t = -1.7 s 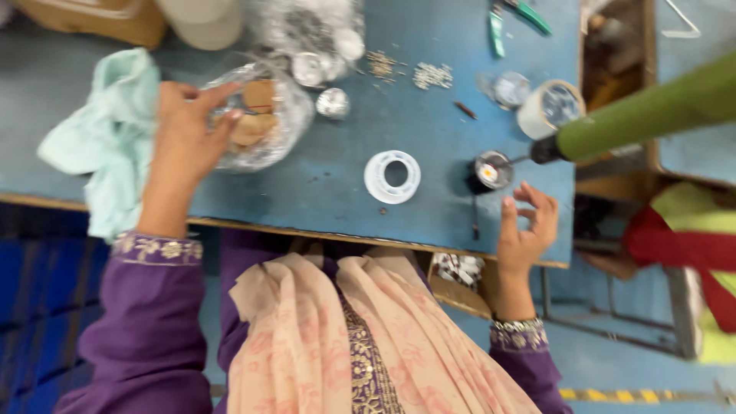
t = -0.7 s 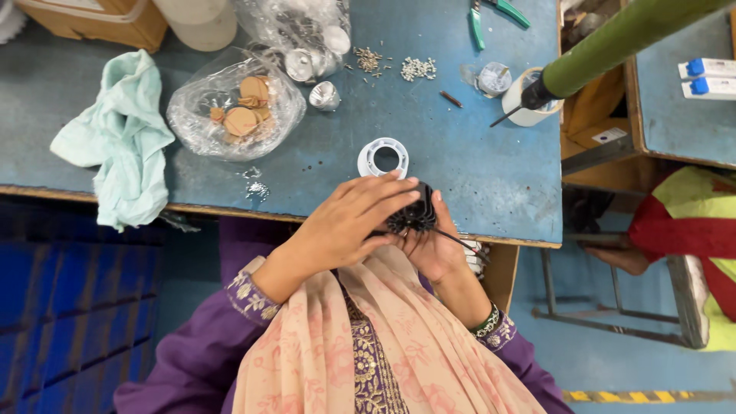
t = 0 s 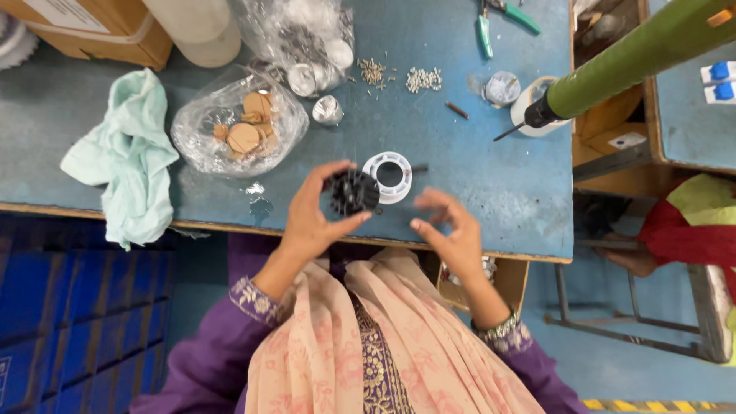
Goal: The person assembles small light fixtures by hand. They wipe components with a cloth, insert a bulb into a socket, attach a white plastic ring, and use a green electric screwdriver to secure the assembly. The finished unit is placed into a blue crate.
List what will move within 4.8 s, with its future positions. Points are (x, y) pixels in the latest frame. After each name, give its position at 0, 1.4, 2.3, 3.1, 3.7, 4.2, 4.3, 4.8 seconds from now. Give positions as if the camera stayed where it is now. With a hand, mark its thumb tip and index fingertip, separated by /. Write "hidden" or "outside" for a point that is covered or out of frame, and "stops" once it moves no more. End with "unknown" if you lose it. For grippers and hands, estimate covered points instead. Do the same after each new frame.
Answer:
black finned lamp housing with wire: (351, 193) (375, 183) (378, 185) (392, 177) stops
green electric screwdriver: (627, 60) (627, 60) (627, 60) (627, 60) (629, 108) (626, 139) (603, 135) (537, 148)
white plastic ring: (389, 177) (397, 187) (396, 190) (383, 191) stops
small metal screw: hidden hidden hidden hidden hidden hidden (392, 156) (387, 177)
left hand: (366, 215)/(348, 164) (371, 212)/(372, 162) (372, 214)/(370, 165) (373, 94)/(359, 86) (371, 78)/(372, 79) (388, 124)/(389, 112) (387, 162)/(383, 138) (386, 184)/(372, 151)
right hand: (411, 227)/(424, 192) (361, 219)/(402, 158) (365, 217)/(399, 161) (655, 173)/(650, 147) outside/(668, 57) outside/(703, 98) outside/(689, 100) outside/(661, 118)

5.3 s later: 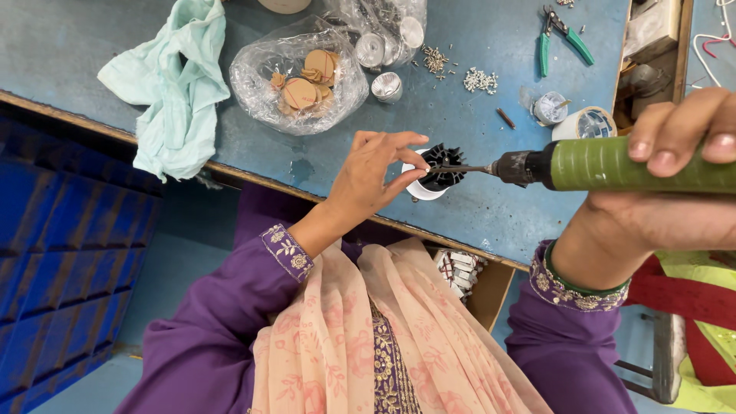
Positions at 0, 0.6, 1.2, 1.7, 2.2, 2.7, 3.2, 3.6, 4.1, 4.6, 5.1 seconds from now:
green electric screwdriver: (623, 164) (618, 163) (594, 117) (582, 113) (572, 93) (569, 89) (566, 92) (582, 87) (658, 196) (665, 230) (664, 229)
left hand: (424, 173)/(421, 137) (424, 173)/(425, 139) (419, 164)/(412, 127) (415, 177)/(415, 143) (412, 181)/(419, 144) (450, 206)/(440, 137) (453, 199)/(450, 145) (451, 197)/(449, 144) (424, 125)/(420, 93) (413, 84)/(415, 83) (424, 72)/(427, 72)
right hand: outside/(709, 165) outside/(693, 158) (703, 156)/(615, 69) (673, 148)/(583, 68) (660, 110)/(563, 54) (663, 98)/(564, 51) (665, 98)/(562, 51) (682, 87)/(581, 47) outside/(714, 160) outside/(707, 209) outside/(694, 206)

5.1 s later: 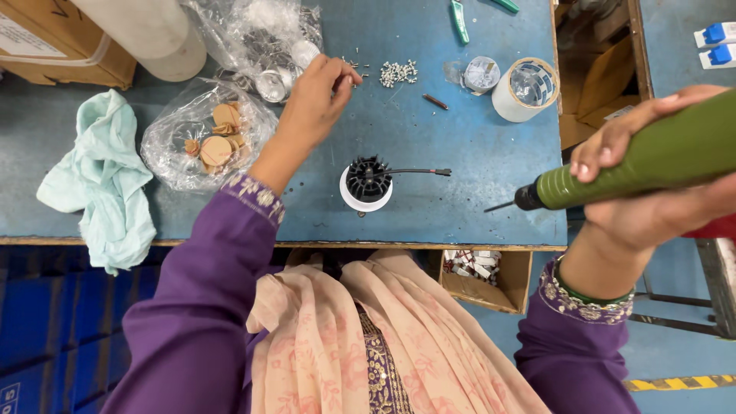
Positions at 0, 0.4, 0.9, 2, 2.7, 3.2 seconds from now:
green electric screwdriver: (638, 164) (598, 157) (606, 158) (640, 190) (625, 184) (629, 179)
left hand: (349, 80)/(353, 79) (367, 141)/(373, 139) (359, 178)/(349, 158) (343, 73)/(346, 67) (359, 97)/(360, 93) (359, 95)/(361, 88)
right hand: outside/(650, 137) outside/(652, 101) outside/(637, 114) outside/(653, 168) (703, 221)/(626, 165) (723, 204)/(640, 159)

